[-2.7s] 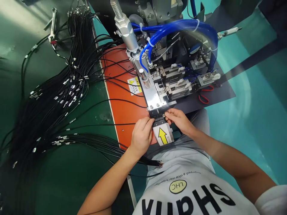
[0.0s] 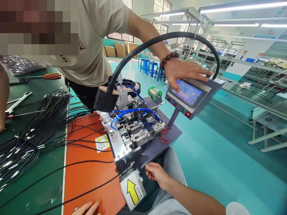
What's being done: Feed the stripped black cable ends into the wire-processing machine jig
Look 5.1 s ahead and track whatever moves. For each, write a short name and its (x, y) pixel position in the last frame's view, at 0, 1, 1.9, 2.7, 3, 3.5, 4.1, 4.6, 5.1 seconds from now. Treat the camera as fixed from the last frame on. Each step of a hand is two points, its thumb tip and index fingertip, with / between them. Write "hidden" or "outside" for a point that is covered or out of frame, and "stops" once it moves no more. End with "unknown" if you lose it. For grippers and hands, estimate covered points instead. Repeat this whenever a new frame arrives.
right hand: (145, 165)/(146, 170) (146, 168)/(148, 174) (154, 170)/(154, 169) (137, 200)/(141, 205) (138, 205)/(143, 211) outside/(127, 207) (136, 204)/(136, 202) (134, 189)/(136, 191) (133, 188)/(135, 186)

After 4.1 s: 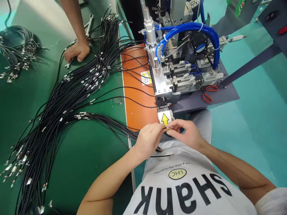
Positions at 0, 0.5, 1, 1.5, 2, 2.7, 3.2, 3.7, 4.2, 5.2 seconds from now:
left hand: (164, 131)/(166, 129) (162, 129)/(165, 126) (162, 127)/(164, 123) (162, 126)/(163, 123) (162, 126)/(164, 119) (164, 119)/(162, 120) (162, 119)/(161, 120) (160, 118)/(159, 121) (165, 123)/(164, 126) (166, 122)/(164, 125)
right hand: (168, 130)/(167, 129) (169, 120)/(169, 122) (168, 118)/(169, 118) (167, 125)/(168, 121) (166, 123)/(167, 124) (164, 120)/(166, 123) (164, 121)/(165, 123) (170, 116)/(170, 118) (167, 122)/(168, 125) (166, 123)/(167, 123)

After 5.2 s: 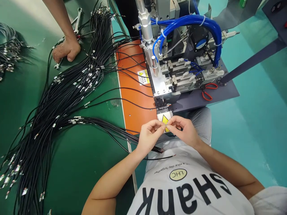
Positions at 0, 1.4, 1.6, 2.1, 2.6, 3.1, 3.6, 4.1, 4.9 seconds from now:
black cable with stripped end: (132, 131) (132, 132) (132, 132) (132, 132) (132, 132) (133, 128) (132, 128) (132, 123) (132, 122)
left hand: (167, 126)/(165, 129) (166, 126)/(165, 128) (166, 126)/(165, 128) (166, 127)/(165, 129) (168, 129)/(167, 128) (169, 132)/(168, 131) (168, 131)/(165, 128) (164, 128)/(165, 127) (144, 116)/(147, 108)
right hand: (167, 127)/(168, 127) (167, 127)/(167, 128) (168, 127)/(169, 128) (169, 127)/(167, 126) (170, 126)/(170, 129) (171, 130)/(172, 132) (172, 127)/(172, 129) (174, 123)/(174, 125) (175, 121)/(174, 120)

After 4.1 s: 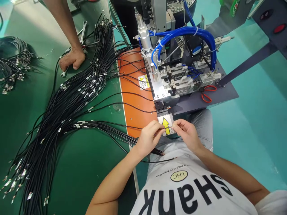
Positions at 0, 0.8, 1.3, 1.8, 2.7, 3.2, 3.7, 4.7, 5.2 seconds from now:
black cable with stripped end: (133, 127) (134, 126) (135, 125) (135, 118) (130, 116) (130, 116) (130, 116) (133, 113) (133, 113)
left hand: (164, 131)/(166, 130) (145, 120)/(148, 111) (146, 121)/(147, 111) (148, 126)/(149, 123) (145, 163)/(141, 158) (116, 140)/(123, 140) (143, 150)/(148, 146) (164, 134)/(166, 134) (163, 134)/(166, 132)
right hand: (174, 125)/(174, 128) (175, 123)/(174, 123) (177, 112)/(173, 106) (178, 117)/(177, 112) (170, 138)/(167, 136) (167, 145)/(163, 142) (166, 139)/(157, 136) (173, 124)/(175, 126) (167, 133)/(169, 130)

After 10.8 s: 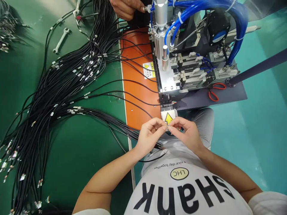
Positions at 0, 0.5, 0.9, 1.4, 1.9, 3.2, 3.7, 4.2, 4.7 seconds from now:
right hand: (170, 127)/(170, 128) (169, 128)/(169, 130) (169, 129)/(170, 129) (169, 128)/(169, 130) (169, 129)/(170, 130) (168, 133)/(169, 137) (167, 133)/(168, 136) (166, 132)/(167, 136) (168, 129)/(168, 130)

